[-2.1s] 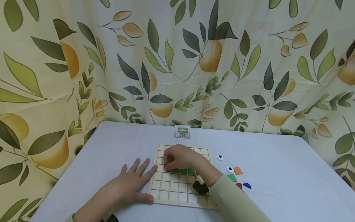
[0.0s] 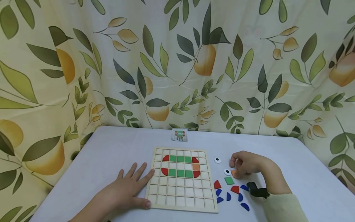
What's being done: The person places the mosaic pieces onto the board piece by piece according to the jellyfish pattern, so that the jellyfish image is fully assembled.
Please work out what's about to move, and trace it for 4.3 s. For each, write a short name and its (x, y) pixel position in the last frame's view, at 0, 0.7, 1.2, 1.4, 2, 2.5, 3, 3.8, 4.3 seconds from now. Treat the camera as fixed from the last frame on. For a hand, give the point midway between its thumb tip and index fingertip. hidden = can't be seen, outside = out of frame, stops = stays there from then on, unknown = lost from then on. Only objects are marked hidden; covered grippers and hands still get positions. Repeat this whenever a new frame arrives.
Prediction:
orange square piece: (235, 173) (236, 173) (229, 169) (223, 166) (208, 163) (195, 167) (177, 161) (164, 164) (165, 164)
right hand: (239, 171) (242, 173) (234, 167) (228, 165) (213, 162) (199, 165) (182, 160) (172, 162) (174, 158)

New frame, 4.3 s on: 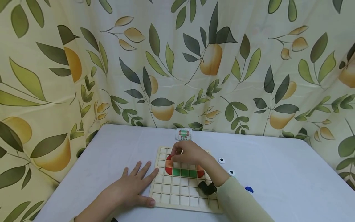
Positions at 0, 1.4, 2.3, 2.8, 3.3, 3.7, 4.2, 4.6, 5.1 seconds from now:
round eye piece: (222, 161) (222, 161) (222, 161) (222, 160) (218, 161) (210, 152) (193, 156) (181, 164) (181, 165)
right hand: (178, 158) (214, 149) (226, 159) (225, 161) (223, 161) (214, 151) (199, 155) (187, 163) (190, 166)

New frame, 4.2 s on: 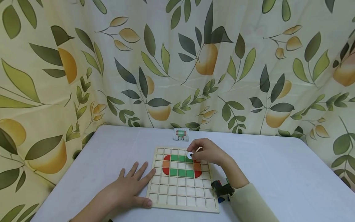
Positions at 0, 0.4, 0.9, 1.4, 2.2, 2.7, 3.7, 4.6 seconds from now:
round eye piece: (190, 155) (178, 164) (178, 165) (174, 165) stops
round eye piece: (229, 171) (229, 171) (229, 171) (229, 171) (229, 171) (222, 165) (210, 153) (192, 161)
right hand: (196, 154) (184, 163) (187, 166) (184, 168) (205, 155) (231, 169) (215, 152) (198, 160)

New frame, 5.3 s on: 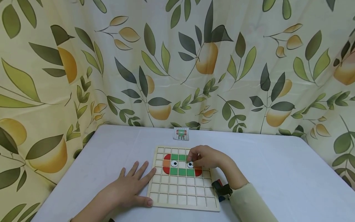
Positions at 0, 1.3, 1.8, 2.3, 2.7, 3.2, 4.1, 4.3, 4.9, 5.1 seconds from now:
green square piece: (230, 179) (230, 179) (230, 179) (225, 175) (208, 166) (190, 167) (182, 179) stops
right hand: (197, 163) (206, 154) (231, 177) (228, 176) (213, 164) (195, 166) (188, 176) (187, 178) (187, 180) (196, 169)

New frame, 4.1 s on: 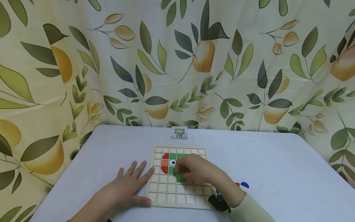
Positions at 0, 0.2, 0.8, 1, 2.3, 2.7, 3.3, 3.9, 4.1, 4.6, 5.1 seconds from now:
red quarter-circle piece: (217, 182) (217, 182) (217, 182) (217, 182) (216, 173) (204, 162) (189, 180) stops
right hand: (186, 175) (185, 177) (185, 179) (194, 168) (222, 172) (209, 164) (193, 178) (193, 182) (193, 184) (197, 196) (193, 195)

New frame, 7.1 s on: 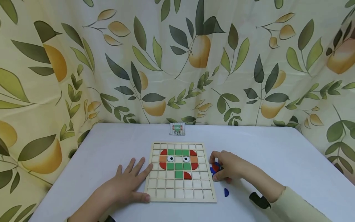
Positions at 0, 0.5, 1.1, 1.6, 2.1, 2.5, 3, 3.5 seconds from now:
red quarter-circle piece: (215, 167) (214, 163) (213, 161) (207, 144) (194, 126) (176, 134) (168, 163) (170, 173)
blue semicircle piece: (226, 192) (224, 189) (217, 176) (217, 176) hidden hidden hidden hidden
right hand: (217, 171) (222, 172) (218, 162) (213, 144) (199, 124) (182, 133) (173, 163) (175, 170)

